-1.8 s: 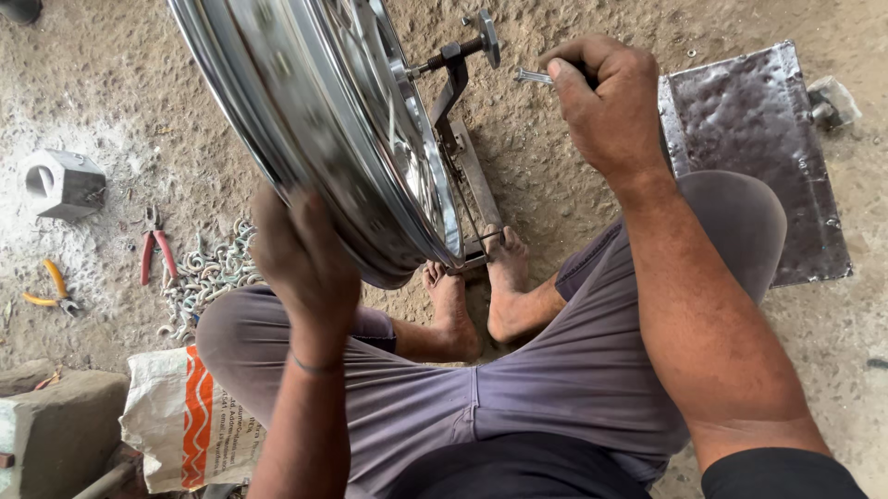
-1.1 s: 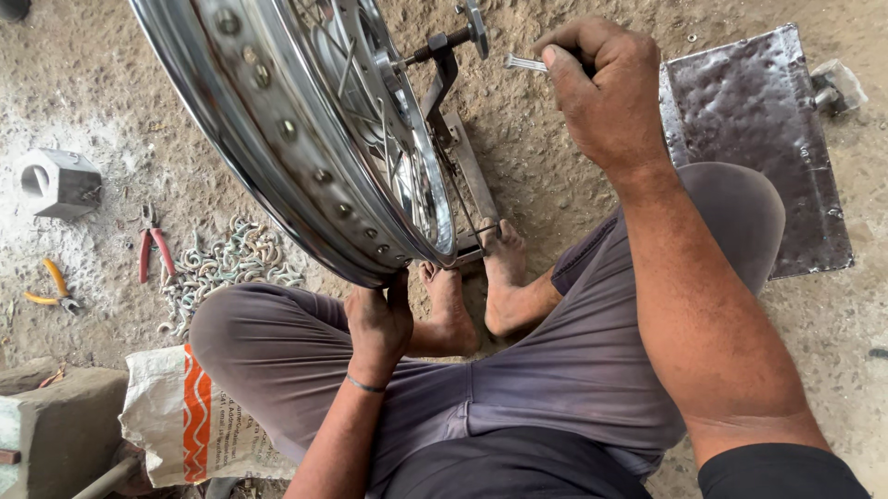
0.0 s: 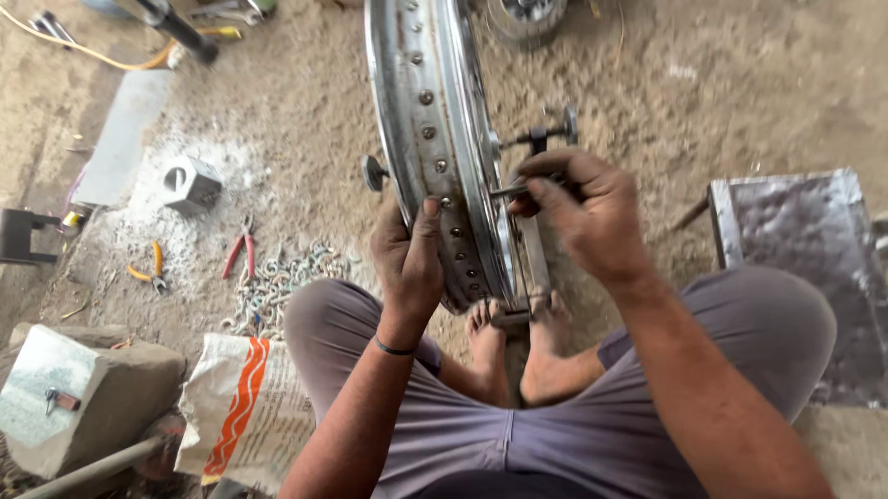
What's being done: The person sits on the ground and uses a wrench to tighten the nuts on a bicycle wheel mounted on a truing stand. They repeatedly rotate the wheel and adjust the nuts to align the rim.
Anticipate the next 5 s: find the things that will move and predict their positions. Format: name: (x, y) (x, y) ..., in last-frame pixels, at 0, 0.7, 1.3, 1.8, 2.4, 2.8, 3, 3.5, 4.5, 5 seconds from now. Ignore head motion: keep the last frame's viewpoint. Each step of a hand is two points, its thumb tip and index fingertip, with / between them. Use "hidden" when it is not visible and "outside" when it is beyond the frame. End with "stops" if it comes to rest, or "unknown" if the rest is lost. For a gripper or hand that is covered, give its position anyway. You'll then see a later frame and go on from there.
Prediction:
chrome spoked wheel: (444, 139) (432, 147) (436, 135) (434, 148) (442, 145) (440, 150) (426, 146) (455, 141) (430, 148) (428, 154)
small steel wrench: (516, 190) hidden hidden hidden hidden hidden hidden (549, 145) (645, 124) (643, 123)
left hand: (427, 206)/(436, 192) (436, 197)/(435, 184) (437, 187)/(442, 183) (436, 186)/(440, 186) (438, 157)/(450, 186) (438, 187)/(453, 182) (428, 187)/(436, 180) (410, 217)/(429, 229) (483, 291)/(488, 292) (484, 291)/(488, 281)
right hand: (532, 180)/(523, 170) (509, 135)/(525, 168) (483, 93)/(480, 120) (462, 82)/(464, 115) (508, 178)/(528, 221) (440, 81)/(442, 100) (502, 127)/(518, 175) (561, 157)/(555, 160) (659, 131)/(651, 132) (661, 134)/(652, 137)

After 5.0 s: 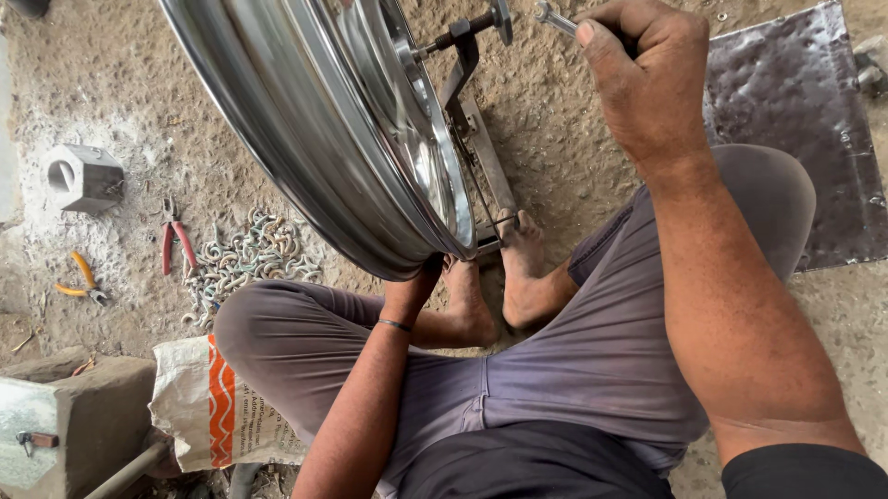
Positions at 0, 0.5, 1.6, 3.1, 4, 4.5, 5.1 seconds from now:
chrome spoked wheel: (340, 108) (341, 109) (328, 106) (298, 98) (292, 114) (306, 137) (307, 134)
small steel wrench: (563, 24) (563, 28) hidden (393, 115) (380, 94) (391, 87) hidden
left hand: (440, 248)/(442, 236) (440, 247)/(441, 238) (431, 260)/(429, 245) (306, 161)/(327, 172) (323, 183)/(331, 170) (319, 179)/(335, 193) (324, 170)/(306, 154)
right hand: (586, 33)/(578, 39) (585, 38)/(576, 45) (585, 37)/(587, 64) (375, 123)/(385, 114) (376, 23)/(400, 69) (380, 38)/(412, 77) (459, 80)/(490, 130)

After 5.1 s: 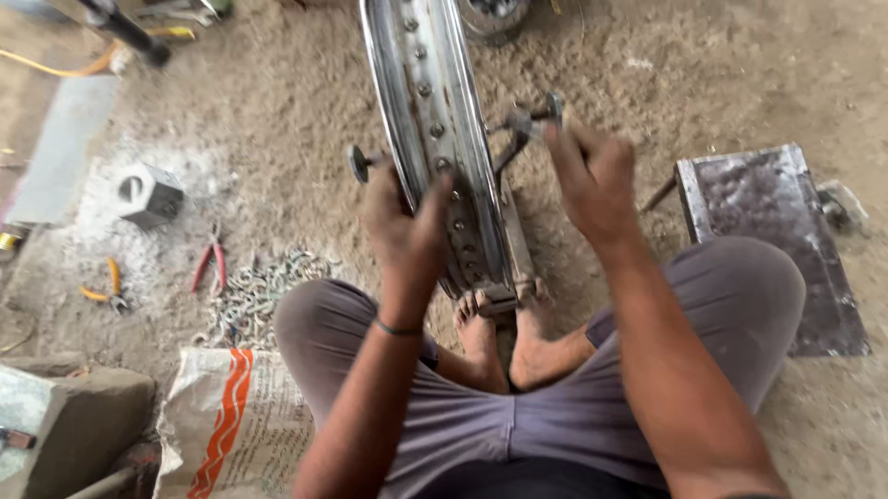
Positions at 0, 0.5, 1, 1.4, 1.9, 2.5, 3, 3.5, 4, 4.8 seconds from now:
left hand: (444, 169)/(429, 159) (444, 176)/(462, 184) (446, 182)/(463, 178) (425, 154)/(445, 170) (441, 161)/(452, 162) (437, 154)/(454, 159) (431, 156)/(443, 152) (470, 274)/(469, 259) (480, 290)/(482, 283) (479, 290)/(482, 282)
right hand: (543, 132)/(556, 175) (504, 183)/(539, 212) (475, 93)/(494, 137) (505, 195)/(500, 224) (494, 96)/(497, 141) (505, 166)/(515, 188) (511, 141)/(507, 188) (612, 152)/(619, 194) stops

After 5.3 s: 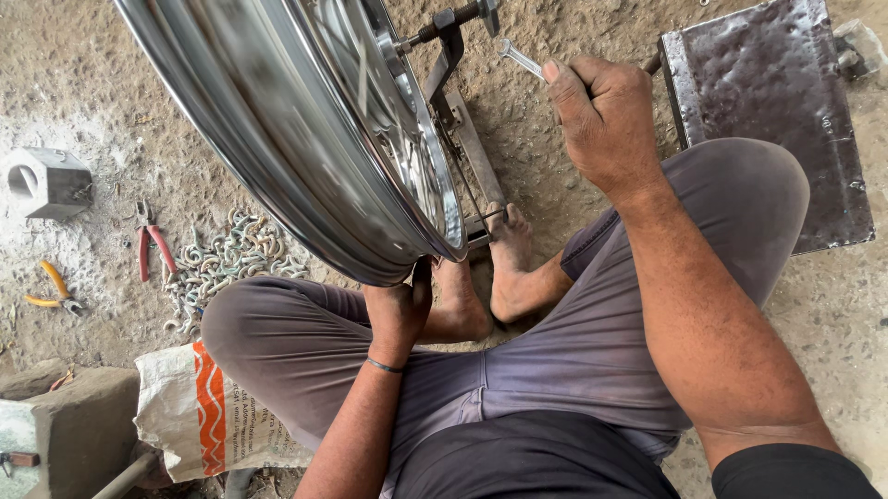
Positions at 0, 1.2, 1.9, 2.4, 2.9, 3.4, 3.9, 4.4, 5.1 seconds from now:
chrome spoked wheel: (316, 111) (311, 116) (308, 117) (302, 120) (303, 117) (287, 113) (303, 115) (290, 134) (258, 131)
small steel wrench: (529, 64) (525, 66) (524, 67) (526, 72) (511, 67) (455, 155) hidden hidden hidden
left hand: (424, 258)/(426, 248) (423, 258)/(423, 248) (422, 259)/(421, 249) (414, 270)/(409, 260) (399, 273)/(392, 265) (303, 209)/(222, 182) (301, 178)/(316, 220) (329, 203)/(350, 206) (295, 199)/(309, 187)
right hand: (549, 70)/(570, 120) (547, 73)/(568, 123) (545, 72)/(565, 120) (544, 76)/(567, 124) (534, 71)/(558, 114) (470, 153)/(511, 153) (399, 147)/(434, 161) (354, 39)/(388, 94) (413, 174)/(415, 213)

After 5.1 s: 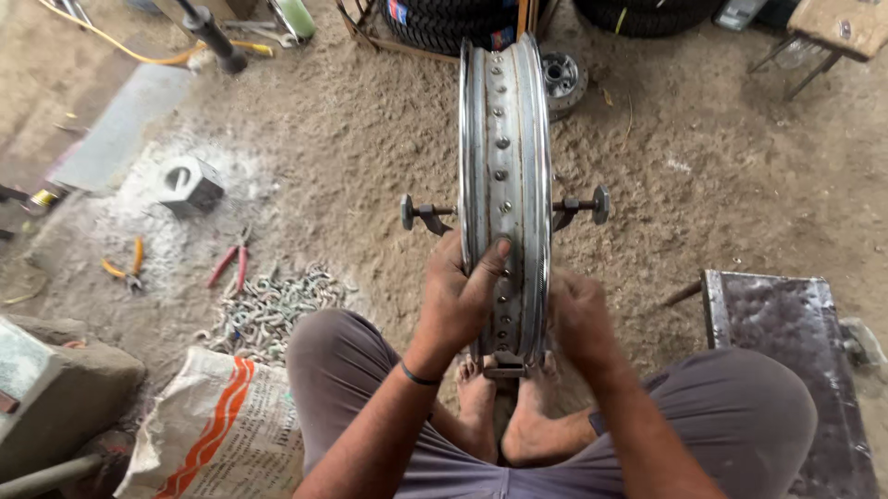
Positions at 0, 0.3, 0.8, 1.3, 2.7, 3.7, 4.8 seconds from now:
chrome spoked wheel: (505, 201) (516, 209) (519, 211) (529, 215) (479, 203) (488, 205) (477, 207)
left hand: (506, 248)/(505, 246) (516, 257)/(516, 254) (517, 251)/(517, 253) (493, 267)/(489, 272) (499, 342)/(502, 337) (497, 347)/(508, 334) (504, 339)/(506, 332)
right hand: (555, 274)/(538, 302) (538, 184)/(528, 183) (545, 168)/(532, 192) (622, 251)/(631, 269) (668, 270)/(676, 299) stops

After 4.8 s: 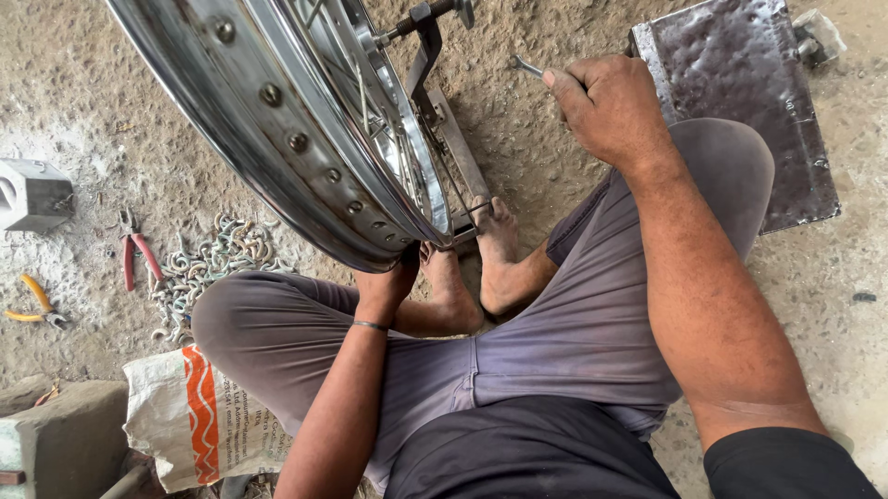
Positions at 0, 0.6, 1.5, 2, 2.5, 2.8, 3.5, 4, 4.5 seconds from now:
chrome spoked wheel: (302, 104) (297, 103) (268, 112) (258, 90) (293, 90) (269, 66) (294, 72) (263, 78) (262, 90)
small steel wrench: (534, 71) (527, 81) (396, 142) hidden hidden hidden hidden hidden hidden
left hand: (417, 236)/(416, 228) (395, 258)/(396, 240) (283, 165)/(273, 151) (280, 136)/(319, 149) (338, 155)/(357, 132) (327, 129)/(351, 124) (344, 85)/(378, 126) (316, 96)/(357, 127) (296, 117)/(335, 134)
right hand: (549, 75)/(567, 111) (540, 82)/(556, 109) (413, 133)/(424, 135) (358, 106)/(377, 122) outside/(331, 29) (313, 44)/(351, 90) (333, 117)/(363, 153) (349, 136)/(374, 174) (390, 147)/(408, 188)

